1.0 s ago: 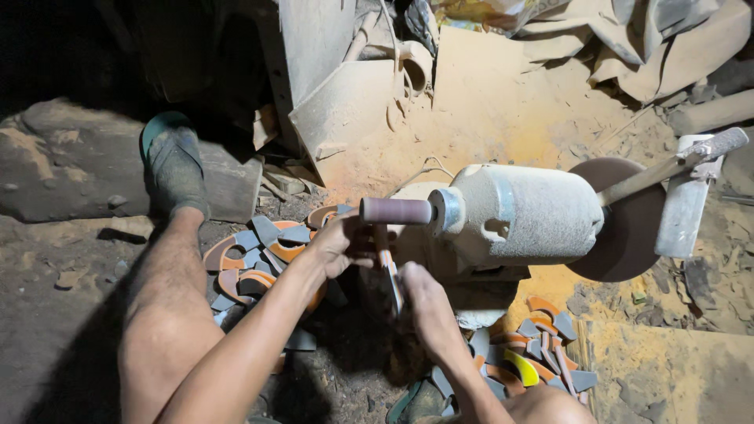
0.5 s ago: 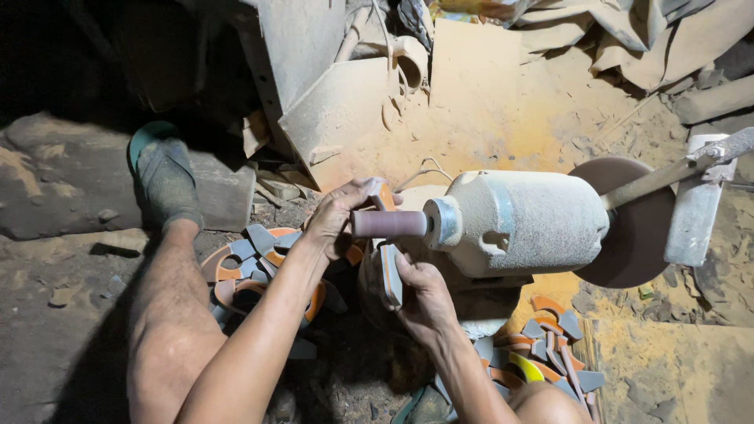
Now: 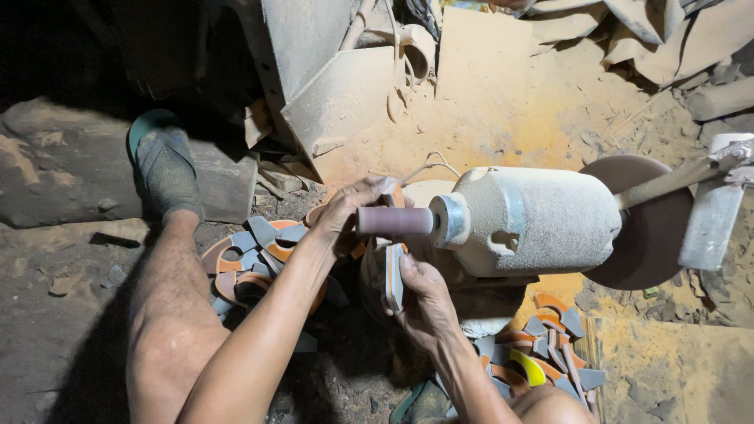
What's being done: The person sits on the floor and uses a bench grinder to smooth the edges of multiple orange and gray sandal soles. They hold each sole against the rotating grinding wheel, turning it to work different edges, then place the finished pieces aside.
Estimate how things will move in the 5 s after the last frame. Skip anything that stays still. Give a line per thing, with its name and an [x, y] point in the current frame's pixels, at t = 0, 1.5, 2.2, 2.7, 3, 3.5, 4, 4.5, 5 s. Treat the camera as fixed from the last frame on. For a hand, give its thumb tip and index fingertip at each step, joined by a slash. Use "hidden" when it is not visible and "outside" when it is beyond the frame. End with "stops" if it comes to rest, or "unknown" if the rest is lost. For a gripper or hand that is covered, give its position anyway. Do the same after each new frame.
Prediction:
curved orange and gray sole piece: [392, 245] [391, 245] [394, 261] [391, 239] [391, 270] [388, 259] [388, 262] [383, 258] [395, 202]
left hand: [385, 177]/[398, 187] [373, 182]/[382, 187] [381, 215]/[390, 217] [388, 188]/[400, 186] [382, 231]/[399, 230] [375, 238]/[388, 246] [377, 236]/[390, 235] [376, 238]/[391, 243] [370, 233]/[379, 232]
right hand: [407, 256]/[388, 265] [401, 257]/[386, 257] [402, 269]/[382, 268] [403, 250]/[383, 252] [399, 278]/[378, 282] [397, 245]/[377, 279] [399, 244]/[384, 281] [396, 270]/[374, 299] [371, 248]/[375, 253]

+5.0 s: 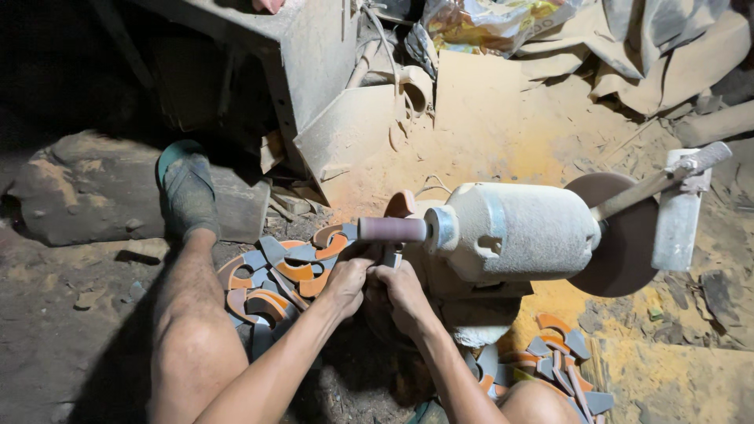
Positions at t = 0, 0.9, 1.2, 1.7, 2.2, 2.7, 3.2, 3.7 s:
curved orange and gray sole piece: [396, 230] [403, 221] [399, 228] [386, 224] [389, 226] [389, 255] [395, 292] [396, 264]
left hand: [374, 261]/[382, 259] [380, 243]/[387, 229] [381, 249]/[391, 247] [383, 249]/[391, 238] [385, 251]/[392, 242] [384, 269]/[390, 265] [374, 283]/[375, 262] [386, 244]/[393, 235]
right hand: [374, 272]/[377, 277] [378, 273]/[380, 290] [376, 273]/[381, 282] [394, 273]/[402, 278] [394, 272]/[406, 279] [376, 286]/[375, 285] [377, 300]/[383, 303] [375, 266]/[379, 284]

